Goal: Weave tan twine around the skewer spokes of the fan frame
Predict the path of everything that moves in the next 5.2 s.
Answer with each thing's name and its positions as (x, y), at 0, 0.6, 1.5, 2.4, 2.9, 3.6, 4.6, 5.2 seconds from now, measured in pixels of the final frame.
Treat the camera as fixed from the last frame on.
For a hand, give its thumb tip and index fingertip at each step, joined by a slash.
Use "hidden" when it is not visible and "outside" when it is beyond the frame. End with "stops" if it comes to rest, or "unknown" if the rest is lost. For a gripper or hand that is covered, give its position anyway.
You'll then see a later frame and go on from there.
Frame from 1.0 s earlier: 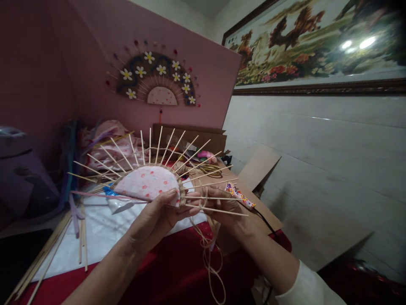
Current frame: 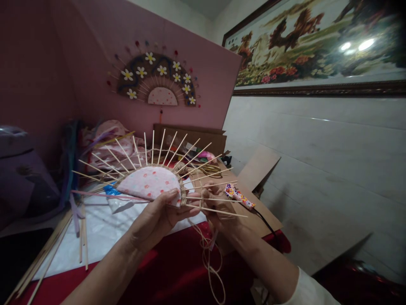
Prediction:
tan twine: (207, 241) (207, 242) (207, 242) (208, 242) (208, 243) (208, 243) (211, 241) (212, 235)
left hand: (180, 192)/(187, 195) (179, 191)/(185, 194) (178, 190)/(190, 188) (179, 190)/(191, 186) (178, 190)/(192, 186) (179, 191)/(192, 188) (179, 191)/(194, 190) (179, 193)/(193, 193)

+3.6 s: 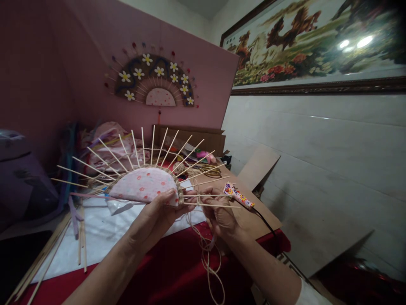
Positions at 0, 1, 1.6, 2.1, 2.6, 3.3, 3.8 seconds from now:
tan twine: (207, 243) (209, 242) (211, 235) (211, 231) (212, 228) (222, 218) (225, 210)
left hand: (176, 191)/(189, 188) (177, 192)/(191, 191) (177, 194)/(191, 193) (177, 195)/(191, 196) (176, 198)/(193, 197) (174, 195)/(185, 193) (176, 195)/(190, 195)
right hand: (199, 197)/(203, 196) (199, 188)/(199, 190) (198, 185)/(198, 187) (199, 183)/(202, 188) (202, 184)/(204, 189) (229, 185)/(229, 182) (232, 175)/(236, 172)

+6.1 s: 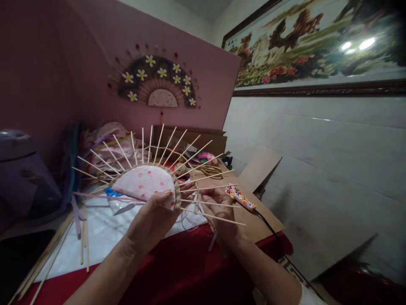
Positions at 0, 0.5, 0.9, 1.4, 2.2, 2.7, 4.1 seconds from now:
left hand: (172, 192)/(183, 181) (174, 192)/(184, 183) (175, 192)/(186, 181) (176, 193)/(186, 180) (178, 194)/(187, 182) (180, 197)/(192, 184) (182, 197)/(197, 184)
right hand: (200, 196)/(200, 193) (199, 208)/(198, 205) (199, 208)/(201, 206) (200, 206)/(204, 207) (217, 194)/(204, 199) (207, 209)/(198, 207) (201, 210)/(200, 208)

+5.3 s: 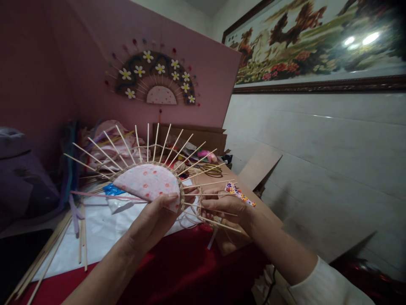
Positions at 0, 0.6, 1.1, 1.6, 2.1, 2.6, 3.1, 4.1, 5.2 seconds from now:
tan twine: (198, 213) (200, 214) (214, 218) (207, 217) (204, 217) (209, 219) (203, 221) (211, 219) (201, 213)
left hand: (180, 197)/(195, 183) (179, 194)/(194, 183) (178, 195)/(192, 188) (182, 197)/(196, 189) (182, 198)/(196, 190) (177, 197)/(192, 191) (182, 203)/(199, 191) (178, 199)/(192, 194) (174, 196)/(188, 188)
right hand: (201, 206)/(194, 202) (207, 200)/(199, 202) (225, 195)/(221, 197) (216, 216)/(204, 200) (213, 214)/(204, 199) (248, 183)/(243, 183) (199, 212)/(192, 201) (243, 181)/(240, 187) (202, 198)/(200, 202)

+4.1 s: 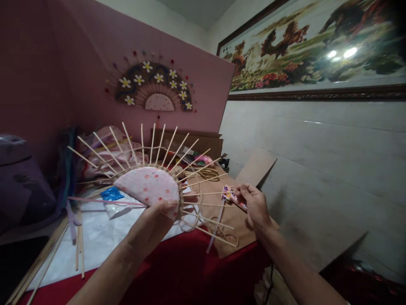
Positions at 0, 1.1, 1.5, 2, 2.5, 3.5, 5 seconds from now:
floral patterned hot glue gun: (233, 197) (233, 197) (233, 197) (233, 197) (233, 197) (233, 197) (264, 170)
tan twine: (209, 222) (200, 215) (201, 218) (208, 222) (208, 222) (209, 224) (203, 218)
right hand: (239, 184)/(236, 190) (200, 201)/(198, 205) (219, 198)/(222, 207) (215, 290)/(213, 297) (218, 288)/(234, 304) (247, 219)/(246, 229) (262, 174)/(265, 171)

